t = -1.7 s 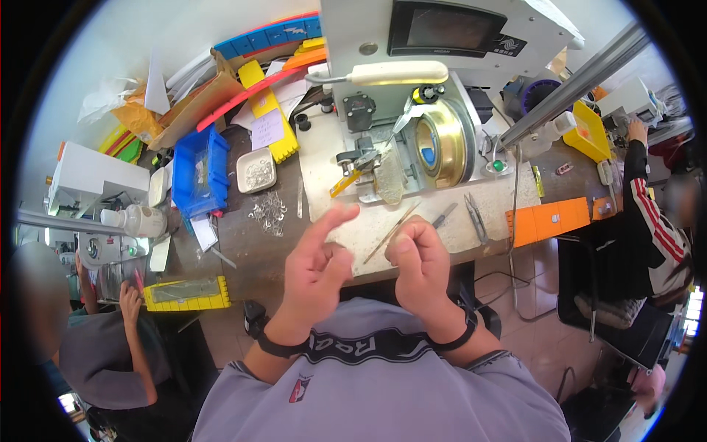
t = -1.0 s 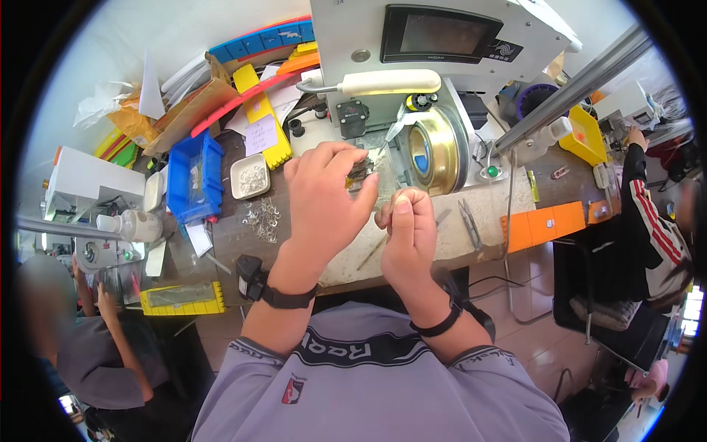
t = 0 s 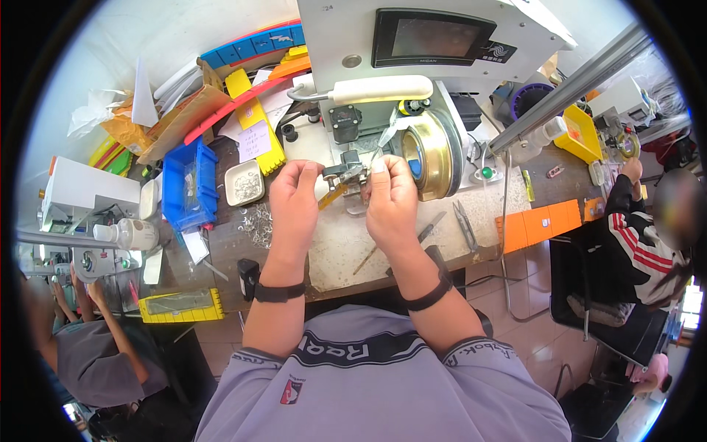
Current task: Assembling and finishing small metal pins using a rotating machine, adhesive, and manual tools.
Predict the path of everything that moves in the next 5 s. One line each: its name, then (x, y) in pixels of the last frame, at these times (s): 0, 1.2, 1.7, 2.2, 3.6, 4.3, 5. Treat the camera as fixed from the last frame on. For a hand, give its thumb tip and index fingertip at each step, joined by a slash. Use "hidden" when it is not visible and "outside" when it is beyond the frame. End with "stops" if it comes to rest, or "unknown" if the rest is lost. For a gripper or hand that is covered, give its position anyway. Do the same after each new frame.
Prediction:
yellow clamp lever: (331, 198) (338, 194) (343, 189) (345, 184) (337, 195) stops
left hand: (313, 162)/(321, 167) (330, 212)/(327, 194) (335, 177)/(343, 187) (335, 179)/(345, 188) (326, 252)/(323, 224) (326, 254)/(329, 232) (379, 262)/(383, 256)
right hand: (377, 162)/(371, 168) (381, 161)/(370, 166) (370, 159)/(368, 165) (369, 161)/(365, 165) (485, 191)/(484, 192) (531, 196)/(526, 196) (605, 287)/(600, 294)

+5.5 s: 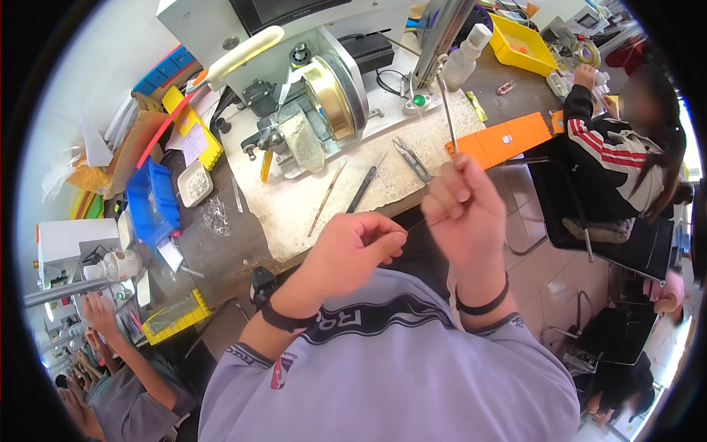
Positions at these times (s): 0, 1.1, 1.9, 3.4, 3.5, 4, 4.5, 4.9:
left hand: (401, 238)/(401, 235) (345, 221)/(351, 229) (343, 225)/(349, 231) (323, 120)/(328, 116) (323, 118)/(328, 116) (232, 173)/(239, 175) (225, 164)/(229, 167) (239, 169)/(240, 173)
right hand: (473, 160)/(465, 166) (564, 174)/(561, 171) (363, 232)/(362, 218) (349, 108)/(335, 103) (352, 106)/(339, 102) (429, 88)/(430, 91) (453, 58)/(452, 65) (442, 71)/(443, 80)

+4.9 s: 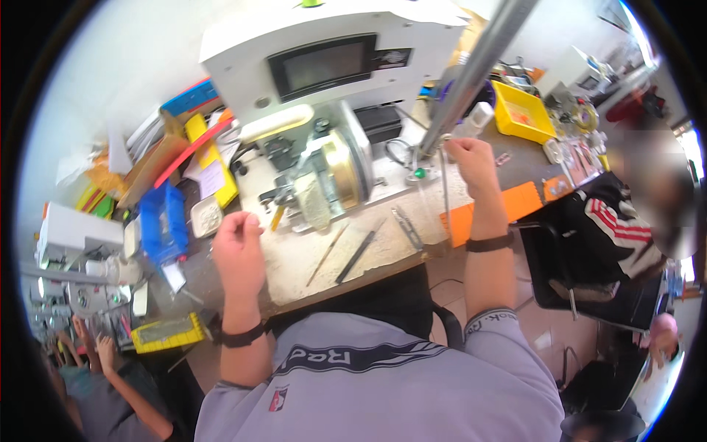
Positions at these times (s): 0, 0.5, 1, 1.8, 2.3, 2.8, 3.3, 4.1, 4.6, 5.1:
yellow clamp lever: (277, 218) (277, 218) (277, 218) (277, 218) (277, 218) (277, 218) (277, 218) (277, 218) (277, 218) (290, 211)
left hand: (253, 215)/(253, 218) (251, 196)/(253, 201) (273, 200)/(277, 206) (287, 185)/(288, 184) (295, 200)/(295, 198) (284, 210)/(281, 206) (298, 181)/(301, 175) (298, 219)/(302, 213) (261, 209)/(258, 202) (279, 210)/(287, 221)
right hand: (448, 143)/(447, 152) (458, 139)/(456, 147) (467, 140)/(468, 143) (340, 255)/(342, 249) (310, 190)/(303, 196) (312, 205)/(314, 213) (308, 171)/(303, 170) (312, 185)/(307, 189) stops

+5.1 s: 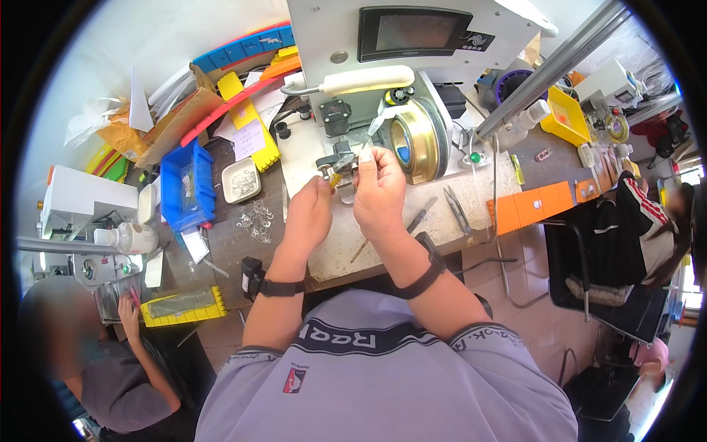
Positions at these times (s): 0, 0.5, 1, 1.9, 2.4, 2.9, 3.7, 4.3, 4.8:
thin wooden-handled brush: (360, 250) (360, 250) (360, 250) (360, 250) (402, 205) (387, 204) (401, 202) (395, 206) (354, 235)
left hand: (324, 179)/(328, 192) (325, 180)/(317, 189) (371, 177)/(373, 174) (358, 186)/(355, 177) (354, 186)/(348, 177) (351, 185)/(348, 177) (354, 188)/(351, 178) stops
right hand: (361, 153)/(357, 158) (364, 152)/(357, 157) (372, 187)/(369, 187) (391, 245)/(391, 239) (396, 205)/(396, 194) (377, 201)/(379, 193) (400, 206)/(399, 189) (393, 228)/(392, 213) (452, 219)/(453, 212)

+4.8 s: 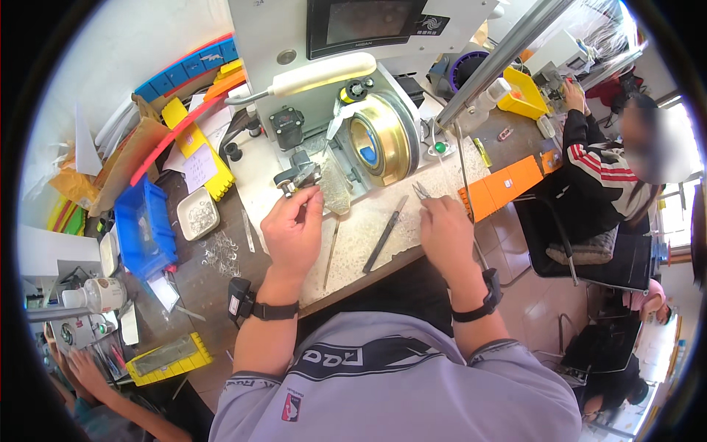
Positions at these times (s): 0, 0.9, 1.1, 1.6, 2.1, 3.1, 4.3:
left hand: (321, 196)/(315, 189) (325, 203)/(322, 196) (324, 206)/(322, 201) (276, 179)/(278, 182) (270, 187)/(271, 193) (285, 228)/(279, 215) (291, 236)/(286, 214)
right hand: (426, 214)/(425, 207) (436, 204)/(438, 205) stops

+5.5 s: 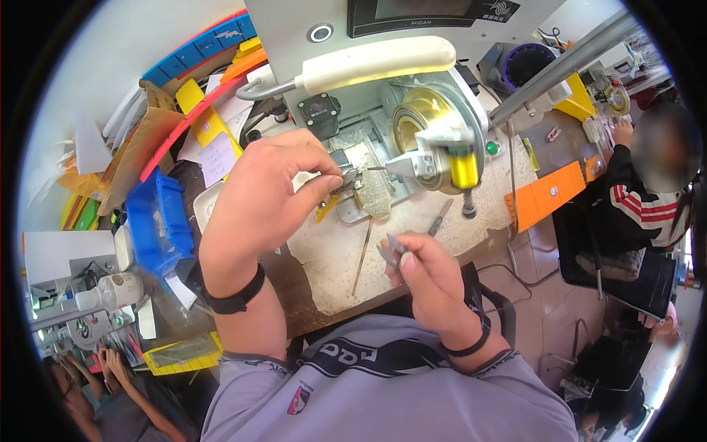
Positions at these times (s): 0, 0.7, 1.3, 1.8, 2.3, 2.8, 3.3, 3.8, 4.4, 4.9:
metal thread snips: (393, 253) (393, 210) (396, 216) (467, 202) stops
left hand: (333, 184)/(329, 173) (358, 183)/(345, 182) (329, 228)/(320, 223) (197, 219)/(194, 219) (125, 222)/(116, 209) (282, 185)/(294, 185) (324, 188)/(328, 202) (334, 174)/(327, 168) (371, 213)/(370, 211) (376, 220)/(376, 219)
right hand: (402, 262)/(385, 245) (373, 213)/(392, 184) (377, 218)/(392, 195) (463, 207)/(476, 189) (468, 211)/(471, 197) (377, 177)/(373, 167) (366, 156)/(363, 159) (368, 154)/(366, 162) (387, 194)/(386, 207) (535, 164)/(532, 164)

